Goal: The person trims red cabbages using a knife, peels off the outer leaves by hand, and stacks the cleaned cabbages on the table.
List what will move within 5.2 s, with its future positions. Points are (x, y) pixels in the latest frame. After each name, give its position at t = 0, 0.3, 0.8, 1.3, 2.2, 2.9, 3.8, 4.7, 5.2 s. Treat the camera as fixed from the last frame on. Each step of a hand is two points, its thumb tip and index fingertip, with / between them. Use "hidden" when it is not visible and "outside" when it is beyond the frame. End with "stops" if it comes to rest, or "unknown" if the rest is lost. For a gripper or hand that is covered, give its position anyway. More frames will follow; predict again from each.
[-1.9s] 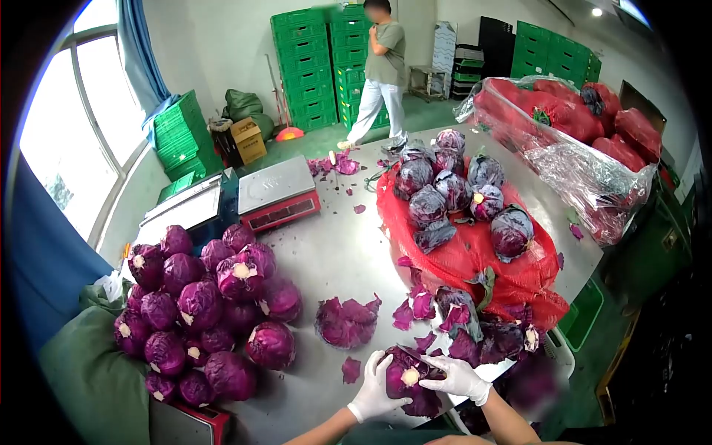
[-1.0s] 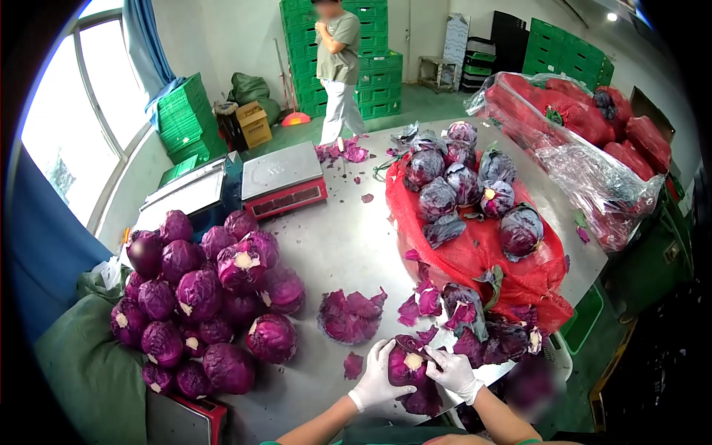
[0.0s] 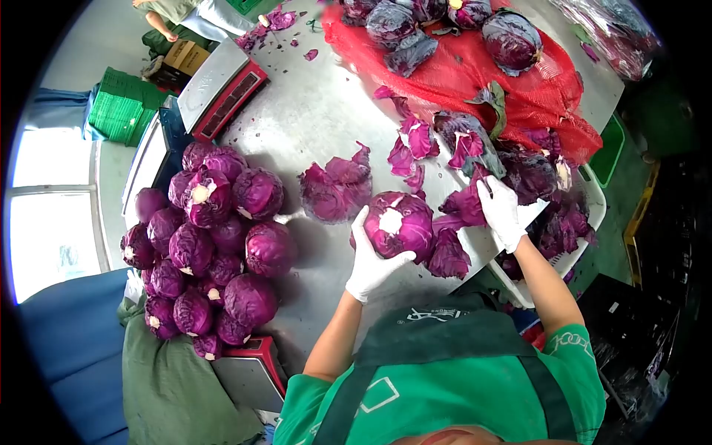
red cabbage: (398, 226) (411, 234) (402, 242) (396, 251) (392, 254) (396, 259) (404, 256) (401, 253) (391, 259)
knife: (416, 200) (408, 196) (455, 126) (408, 211) (388, 209) (407, 179) (447, 193) (420, 232) (407, 250)
left hand: (415, 256)/(367, 207) (423, 271)/(389, 204) (409, 282)/(374, 225) (410, 264)/(363, 232) (403, 274)/(368, 233) (408, 283)/(367, 237) (409, 279)/(373, 242) (413, 282)/(386, 229) (400, 289)/(378, 235)
right hand: (477, 182)/(481, 184) (414, 221)/(403, 187) (457, 147)/(466, 137) (411, 238)/(409, 218) (392, 242)/(393, 205) (420, 194)/(423, 179) (420, 216)/(429, 217) (425, 238)/(426, 234) (421, 252)/(427, 247)

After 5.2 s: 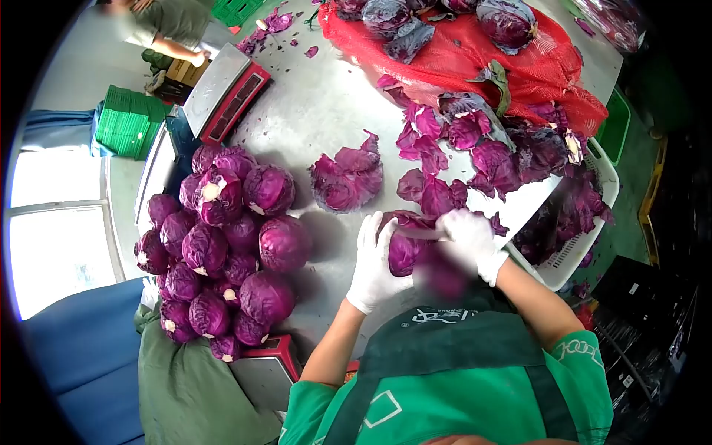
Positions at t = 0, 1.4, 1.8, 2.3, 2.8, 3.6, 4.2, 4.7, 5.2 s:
red cabbage: (407, 243) (417, 224) (430, 222) (436, 219) (441, 222) (432, 215) (430, 213) (422, 214) (428, 211)
knife: (423, 234) (451, 204) (456, 203) (452, 221) (459, 204) (446, 200) (447, 190) (454, 208) (433, 202)
left hand: (418, 273)/(391, 218) (422, 261)/(377, 218) (439, 250)/(406, 200) (446, 239)/(418, 192) (450, 245)/(420, 195) (443, 240)/(407, 186) (444, 243)/(410, 186) (439, 240)/(389, 194) (447, 236)/(401, 193)
right hand: (437, 234)/(443, 229) (443, 218)/(447, 196) (452, 207)/(456, 204) (470, 245)/(475, 238) (468, 218)/(468, 211) (463, 222)/(460, 194) (460, 196)/(458, 168) (458, 222)/(465, 191) (450, 221)/(459, 190)

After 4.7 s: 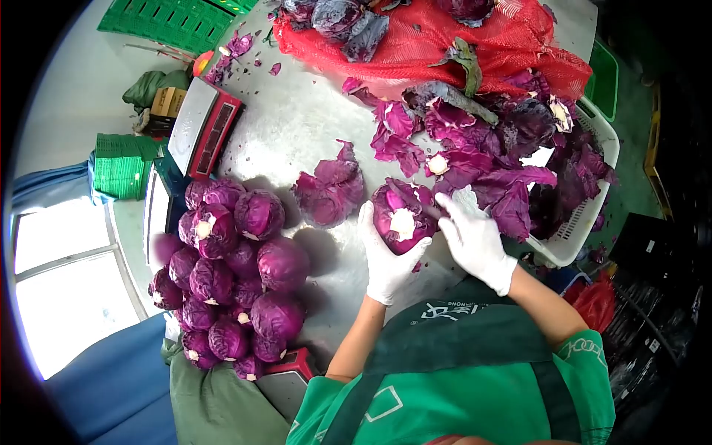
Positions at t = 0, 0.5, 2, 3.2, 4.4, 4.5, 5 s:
red cabbage: (403, 218) (408, 214) (396, 233) (401, 242) (388, 238) (377, 237) (373, 241)
knife: (433, 208) (412, 205) (420, 205) (427, 151) (441, 192) (436, 183) (427, 155)
left hand: (425, 241)/(366, 204) (434, 236)/(376, 202) (422, 258)/(359, 227) (425, 268)/(369, 230) (408, 259)/(361, 220) (395, 254)/(347, 220) (347, 238)/(356, 223)
right hand: (440, 221)/(441, 188) (432, 221)/(437, 187) (424, 230)/(420, 204) (431, 167)/(413, 142) (446, 216)/(432, 205) (435, 203)/(424, 193) (420, 176)/(414, 137)

